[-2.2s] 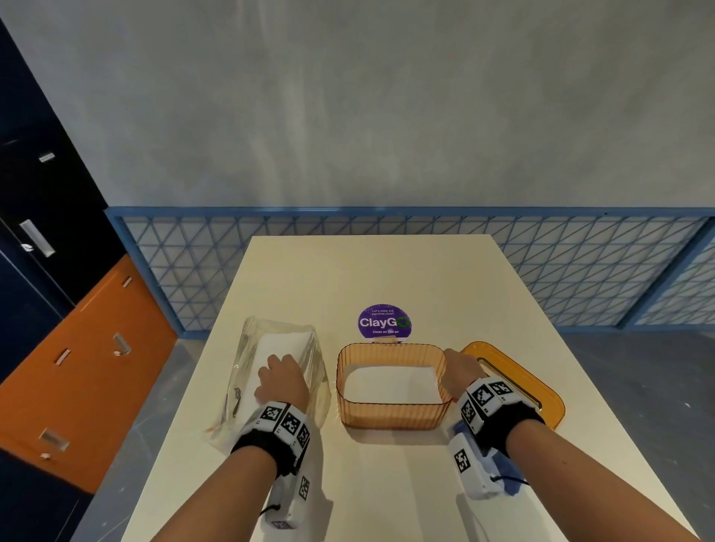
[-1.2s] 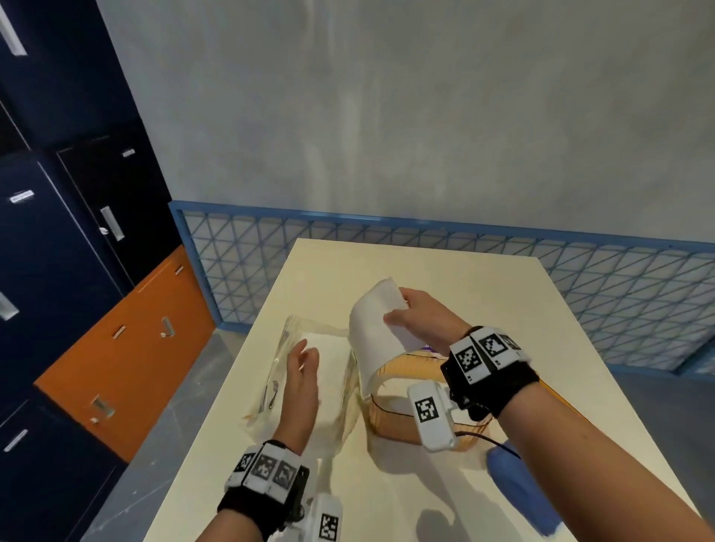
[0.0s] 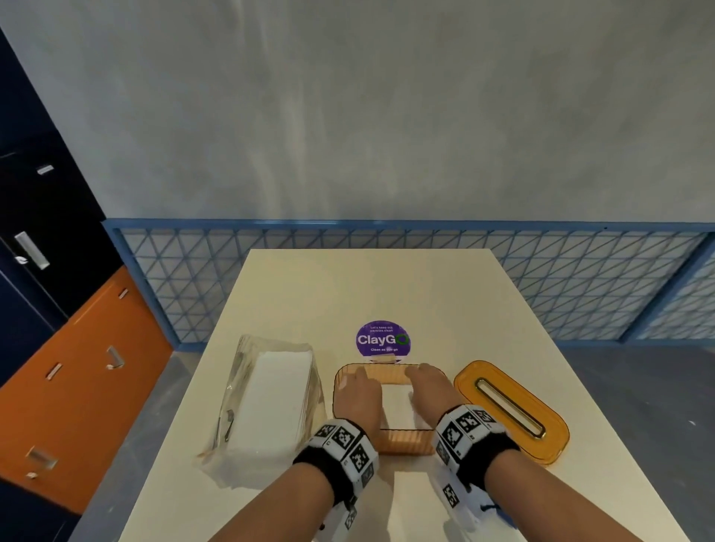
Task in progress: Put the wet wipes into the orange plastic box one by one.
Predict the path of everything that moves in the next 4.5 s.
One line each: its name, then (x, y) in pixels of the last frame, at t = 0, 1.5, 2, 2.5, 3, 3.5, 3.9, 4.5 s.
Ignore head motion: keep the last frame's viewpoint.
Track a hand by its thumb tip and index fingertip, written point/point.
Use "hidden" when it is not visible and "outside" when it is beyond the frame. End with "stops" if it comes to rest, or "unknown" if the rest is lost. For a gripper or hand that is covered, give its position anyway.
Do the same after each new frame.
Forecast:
white wet wipe: (397, 407) (385, 416) stops
white wet wipe: (271, 402) (267, 392) (268, 387) (341, 345) (341, 347) (346, 346) (349, 348) (330, 350)
left hand: (363, 410)/(363, 390) (290, 395)/(290, 386) (285, 395)/(284, 385) (305, 372)/(319, 343) (287, 341)/(270, 327) (304, 335)/(312, 322) (311, 333)/(318, 314) (294, 331)/(299, 317)
right hand: (416, 386)/(407, 369) (439, 391)/(432, 355) (435, 390)/(431, 358) (357, 297)/(336, 328) (368, 320)/(357, 311) (400, 321)/(408, 291) (392, 322)/(387, 324) (375, 319)/(366, 325)

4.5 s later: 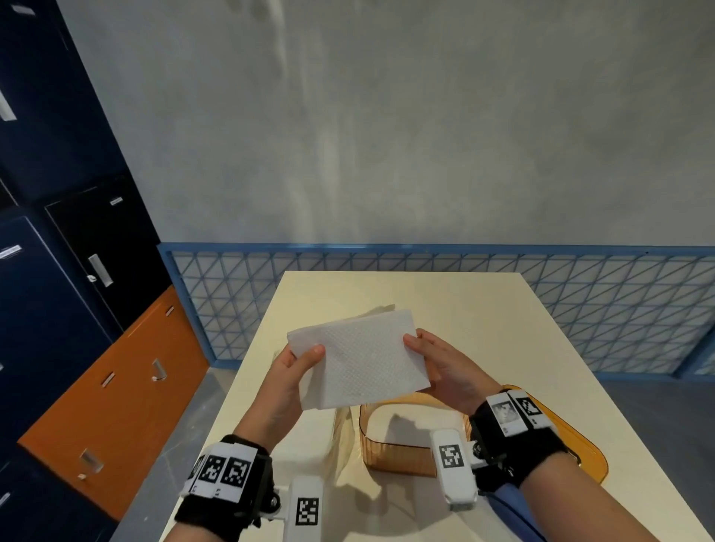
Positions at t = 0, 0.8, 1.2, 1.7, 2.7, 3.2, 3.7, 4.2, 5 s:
white wet wipe: (359, 359) (393, 354) (410, 372) (425, 418) (420, 425) stops
white wet wipe: (299, 407) (299, 407) (299, 407) (299, 407) (299, 407) (299, 407) (305, 396) (312, 373) (401, 345)
left hand: (327, 342)/(330, 330) (351, 352)/(353, 342) (367, 354)/(367, 348) (380, 397)/(385, 358) (401, 434)/(410, 418) (334, 390)/(316, 382) (321, 399)/(316, 396) (302, 385)/(303, 381) (368, 373)/(329, 333)
right hand: (401, 334)/(392, 341) (424, 342)/(435, 311) (441, 376)/(440, 355) (459, 404)/(456, 370) (433, 418)/(432, 419) (467, 391)/(455, 373) (476, 401)/(456, 374) (469, 391)/(453, 369) (417, 327)/(404, 319)

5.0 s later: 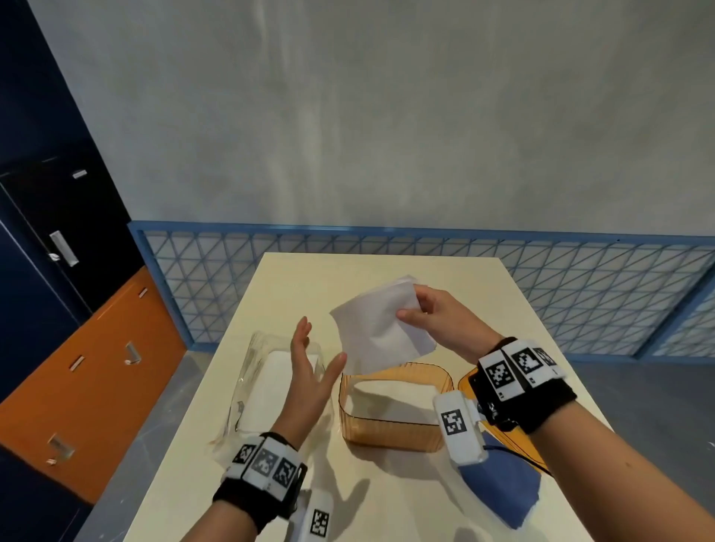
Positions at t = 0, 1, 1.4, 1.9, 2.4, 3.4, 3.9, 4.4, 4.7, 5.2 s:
white wet wipe: (380, 325) (403, 357) (402, 380) (404, 395) (397, 400) (396, 401) (396, 401) (396, 401) (396, 401) hidden
white wet wipe: (269, 391) (269, 391) (269, 391) (269, 391) (269, 391) (281, 378) (299, 323) (395, 349) (388, 341) (397, 391)
left hand: (346, 353)/(308, 314) (361, 349)/(363, 337) (357, 365)/(354, 352) (355, 379)/(359, 351) (366, 405)/(359, 402) (293, 391)/(290, 380) (274, 349)/(281, 337) (378, 396)/(370, 349) (354, 360)/(345, 335) (353, 385)/(359, 374)
right hand: (397, 308)/(384, 300) (435, 365)/(433, 345) (441, 373)/(441, 354) (434, 377)/(421, 351) (432, 411)/(426, 403) (444, 383)/(431, 354) (426, 349)/(422, 340) (400, 332)/(392, 324) (413, 323)/(405, 316) (430, 395)/(424, 376)

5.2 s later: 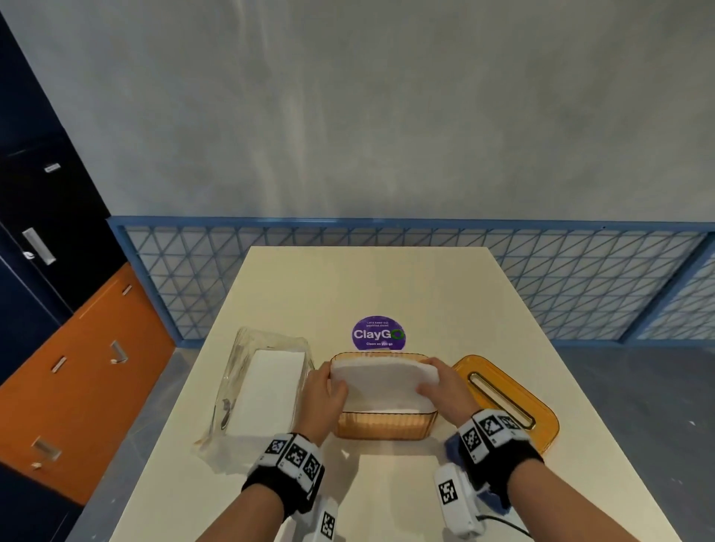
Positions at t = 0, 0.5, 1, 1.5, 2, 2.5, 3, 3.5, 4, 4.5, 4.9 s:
white wet wipe: (267, 393) (267, 393) (267, 393) (267, 393) (267, 393) (267, 393) (274, 379) (294, 332) (379, 329) (376, 328) (384, 378)
left hand: (341, 379)/(347, 368) (340, 365)/(340, 359) (348, 384)/(348, 356) (355, 405)/(350, 399) (336, 355)/(340, 347) (301, 391)/(279, 384) (288, 387)/(282, 380) (263, 354)/(269, 350) (362, 382)/(368, 356) (340, 344)/(343, 323) (338, 373)/(345, 362)
right hand: (418, 386)/(412, 367) (420, 371)/(423, 361) (424, 382)/(414, 357) (404, 396)/(397, 385) (419, 361)/(407, 347) (440, 372)/(431, 348) (441, 375)/(431, 348) (427, 343)/(421, 335) (388, 320)/(380, 316) (412, 315)/(402, 305) (415, 377)/(418, 363)

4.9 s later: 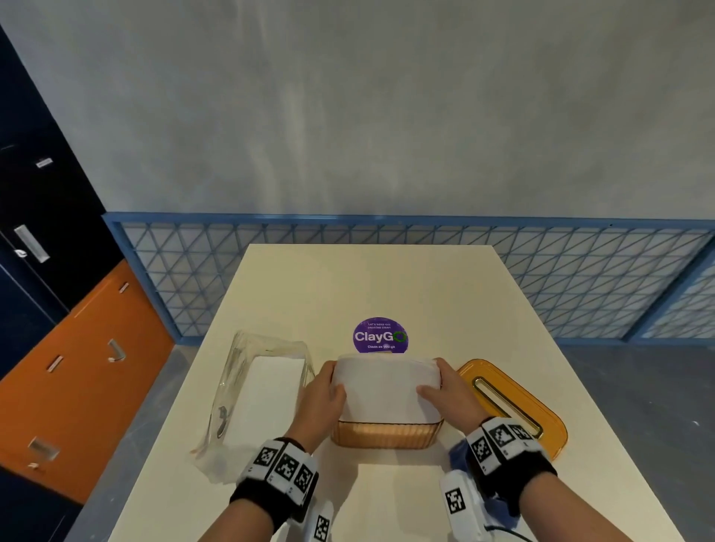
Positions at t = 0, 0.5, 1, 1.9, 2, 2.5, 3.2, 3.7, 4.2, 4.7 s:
white wet wipe: (265, 400) (265, 400) (265, 400) (265, 400) (265, 400) (265, 400) (267, 389) (267, 386) (360, 320) (385, 341)
left hand: (339, 381)/(345, 369) (343, 373)/(346, 362) (341, 394)/(342, 340) (364, 375)/(364, 367) (340, 346)/(345, 341) (300, 397)/(273, 386) (283, 393)/(280, 387) (284, 402)/(276, 387) (325, 351)/(344, 310) (347, 361)/(326, 331)
right hand: (419, 385)/(421, 370) (419, 377)/(419, 356) (425, 386)/(428, 370) (411, 406)/(405, 382) (418, 377)/(411, 369) (444, 383)/(434, 355) (444, 382)/(436, 353) (442, 382)/(434, 351) (401, 287)/(381, 326) (404, 315)/(394, 309)

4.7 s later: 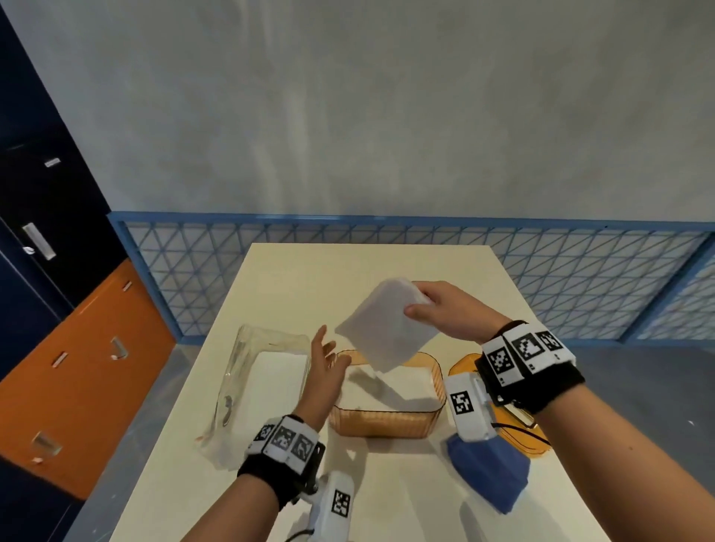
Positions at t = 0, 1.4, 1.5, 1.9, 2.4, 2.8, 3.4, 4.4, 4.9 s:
white wet wipe: (385, 324) (386, 391) (382, 389) (384, 390) (384, 387) (384, 387) (384, 387) (384, 387) hidden
white wet wipe: (270, 392) (270, 392) (270, 392) (270, 392) (270, 392) (276, 376) (283, 345) (376, 330) (388, 370)
left hand: (348, 350)/(329, 322) (360, 388)/(375, 362) (349, 394)/(370, 370) (349, 394)/(371, 370) (300, 382)/(279, 373) (295, 384)/(281, 380) (271, 369)/(270, 363) (341, 337)/(329, 313) (343, 365)/(320, 329)
right hand: (403, 305)/(394, 300) (407, 399)/(386, 366) (414, 407)/(390, 375) (401, 394)/(398, 377) (441, 370)/(425, 342) (441, 371)/(428, 344) (439, 364)/(425, 344) (407, 310)/(397, 302) (417, 364)/(424, 355)

